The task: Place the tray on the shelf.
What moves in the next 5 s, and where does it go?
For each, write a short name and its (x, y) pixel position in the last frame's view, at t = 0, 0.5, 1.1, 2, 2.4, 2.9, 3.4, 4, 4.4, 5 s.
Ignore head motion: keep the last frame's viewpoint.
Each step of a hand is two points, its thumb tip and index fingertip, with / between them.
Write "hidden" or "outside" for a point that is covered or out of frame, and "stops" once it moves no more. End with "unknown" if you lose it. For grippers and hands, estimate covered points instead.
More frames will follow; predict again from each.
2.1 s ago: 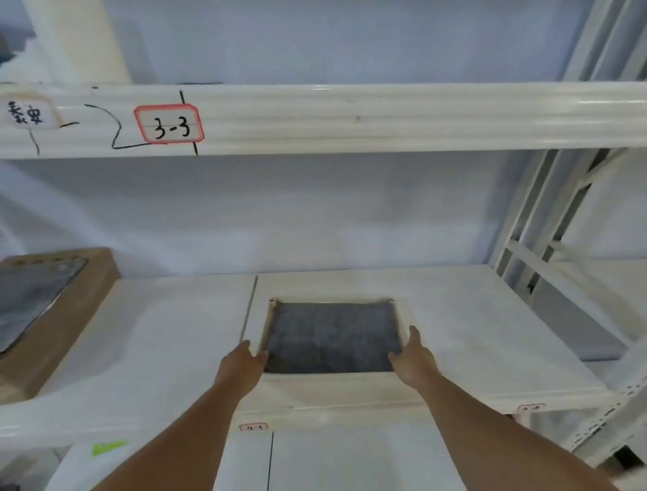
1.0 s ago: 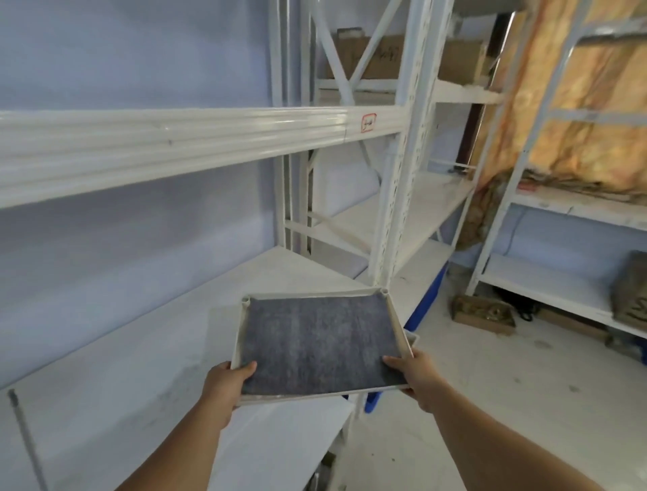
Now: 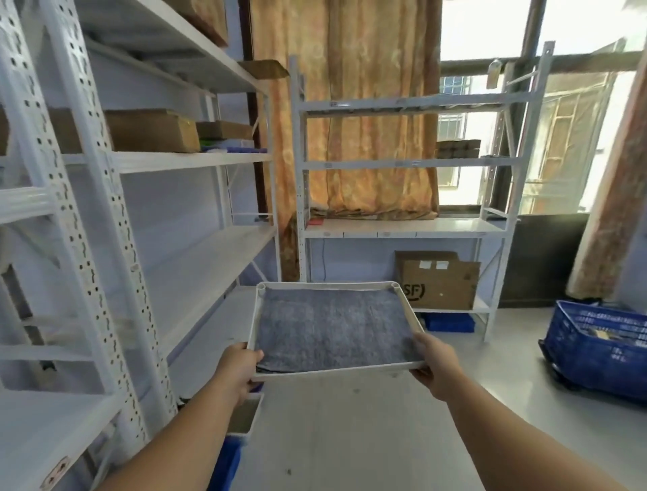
white tray with grey liner: (334, 329) (347, 262) (380, 209) (426, 182) (413, 172) (408, 164) (419, 152) (413, 151) stops
left hand: (259, 354)/(265, 349) (292, 274)/(293, 276) (335, 226)/(334, 220) (388, 193)/(386, 189) (384, 181)/(380, 180) (384, 164)/(382, 167) (394, 154)/(393, 154) (393, 153)/(393, 156) (392, 155)/(386, 156) (421, 141)/(420, 140)
right hand: (409, 336)/(410, 341) (407, 277)/(410, 265) (436, 216)/(435, 216) (465, 190)/(464, 189) (445, 175)/(445, 174) (438, 164)/(434, 166) (443, 149)/(440, 151) (436, 147)/(437, 153) (433, 153)/(436, 156) (448, 138)/(446, 136)

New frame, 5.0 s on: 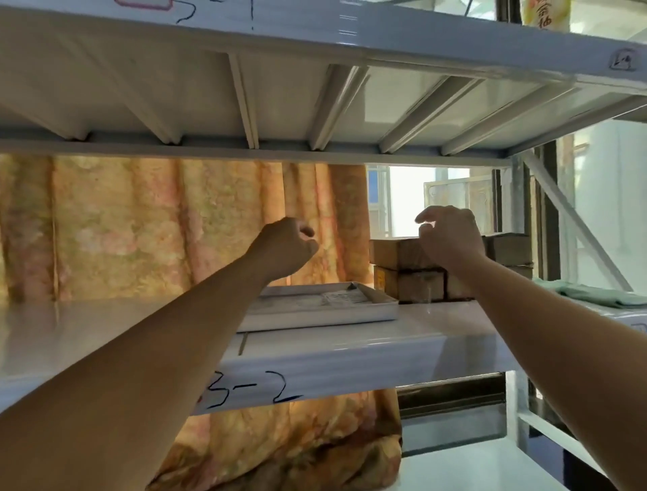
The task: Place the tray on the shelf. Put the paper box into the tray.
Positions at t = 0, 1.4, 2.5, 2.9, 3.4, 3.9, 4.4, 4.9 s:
small brown paper box: (402, 252) (397, 246) (361, 254) (279, 268) (201, 288) (211, 300) (211, 299) (217, 295)
small brown paper box: hidden (445, 248) (442, 234) (346, 241) (273, 270) (276, 288) stops
left hand: (317, 237)/(314, 230) (423, 209)/(401, 227) (386, 218)/(360, 227) (327, 241)/(302, 254) (240, 253)/(221, 270) (255, 271)/(225, 282) (231, 254)/(220, 285) (249, 281)/(228, 273)
right hand: (430, 223)/(416, 217) (437, 241)/(447, 228) (430, 237)/(443, 218) (340, 237)/(354, 222) (256, 260)/(281, 254) (250, 272)/(289, 265) (251, 296)/(267, 269) (266, 307)/(265, 269)

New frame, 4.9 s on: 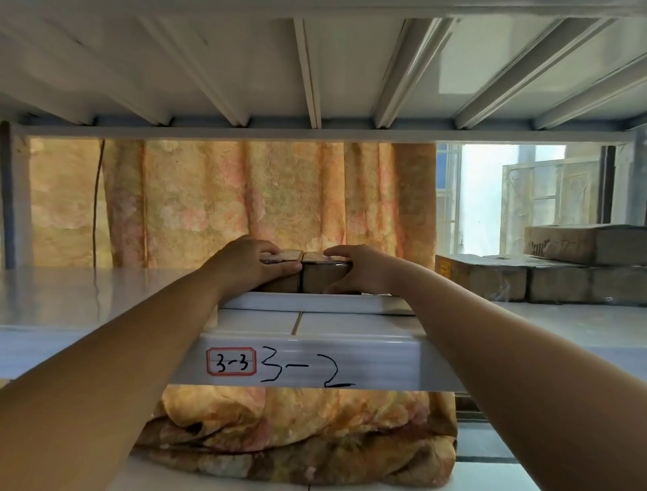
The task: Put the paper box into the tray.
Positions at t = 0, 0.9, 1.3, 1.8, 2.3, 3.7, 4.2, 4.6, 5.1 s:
small brown paper box: (588, 244) (588, 244) (572, 245) (574, 242) (557, 226) (554, 220) (556, 206) (522, 203) (444, 225)
small brown paper box: (483, 278) (483, 278) (491, 279) (496, 281) (485, 281) (497, 239) (480, 240) (418, 227) (337, 210)
left hand: (305, 261)/(285, 252) (504, 242)/(472, 236) (521, 254)/(473, 244) (531, 262)/(483, 267) (521, 258)/(465, 237) (528, 223)/(476, 214) (511, 220)/(463, 214) unknown
right hand: (320, 289)/(322, 250) (553, 226)/(555, 201) (570, 234)/(594, 210) (575, 241)/(600, 218) (566, 232)/(591, 201) (538, 233)/(572, 203) (531, 223)/(569, 187) (507, 196)/(541, 176) (427, 215)/(456, 190)

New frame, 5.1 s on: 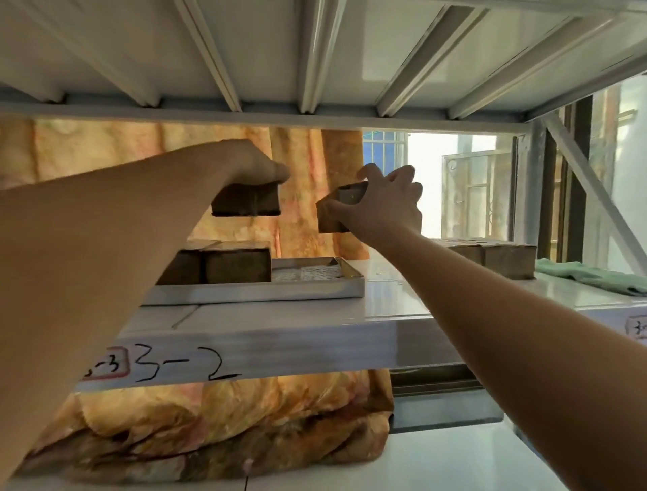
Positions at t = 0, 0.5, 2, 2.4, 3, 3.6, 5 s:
small brown paper box: (349, 210) (298, 260) stops
small brown paper box: (246, 196) (183, 222) (180, 234) (187, 231) (171, 225) stops
small brown paper box: (460, 254) (460, 254) (460, 254) (460, 254) (460, 254) (460, 254) (457, 220)
small brown paper box: (508, 260) (508, 260) (508, 260) (508, 260) (508, 260) (508, 260) (501, 221)
left hand: (291, 171)/(255, 177) (222, 202)/(192, 210) (210, 216)/(176, 226) (209, 219)/(181, 213) (303, 206)/(298, 174) (481, 229)/(452, 232) (470, 208)/(438, 213)
right hand: (330, 200)/(360, 175) (263, 238)/(298, 234) (264, 254)/(296, 239) (275, 262)/(299, 237) (315, 197)/(330, 200) (475, 231)/(472, 229) (480, 215)/(490, 197)

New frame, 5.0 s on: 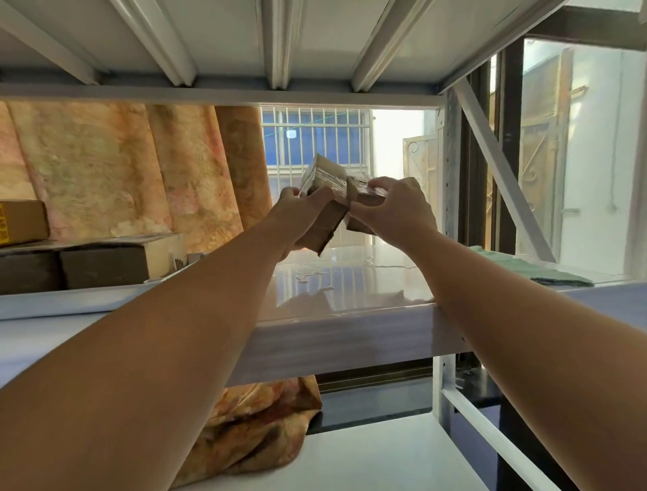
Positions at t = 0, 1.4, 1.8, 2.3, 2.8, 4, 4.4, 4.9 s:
small brown paper box: (321, 205) (169, 193) (83, 192) (45, 209) (30, 222) (25, 226) (23, 227) (18, 224)
small brown paper box: (366, 205) (258, 177) (144, 176) (112, 196) (120, 211) (112, 220) (117, 221) (114, 215)
left hand: (333, 190)/(312, 197) (202, 168)/(163, 173) (125, 170)/(79, 175) (72, 183)/(35, 189) (66, 222)/(42, 183) (54, 236)/(37, 196) (44, 213)/(23, 184) (2, 210)/(30, 183)
right hand: (346, 198)/(369, 177) (236, 171)/(270, 157) (101, 164)/(165, 166) (61, 180)/(128, 192) (62, 197)/(130, 193) (72, 182)/(122, 196) (74, 188)/(122, 201) (81, 166)/(131, 162)

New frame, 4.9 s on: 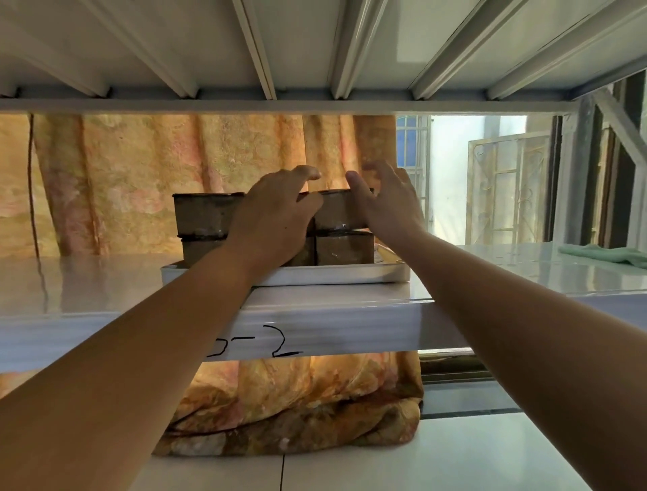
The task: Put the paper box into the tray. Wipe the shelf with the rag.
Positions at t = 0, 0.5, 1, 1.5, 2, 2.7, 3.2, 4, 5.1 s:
green rag: (605, 255) (605, 255) outside outside outside (611, 267) (542, 276) (563, 276) (547, 285)
left hand: (302, 202)/(312, 181) (427, 209)/(416, 200) (530, 229)/(538, 240) (549, 231)/(556, 226) (557, 245)/(568, 240) (487, 233)/(486, 241) (458, 238)/(462, 245) (418, 237)/(417, 245) (380, 249)/(387, 257)
right hand: (349, 169)/(361, 165) (413, 208)/(413, 202) (580, 235)/(566, 236) (625, 258)/(607, 259) (628, 260)/outside (524, 262)/(506, 257) (458, 265)/(443, 267) (478, 274)/(446, 266) (444, 277)/(410, 273)

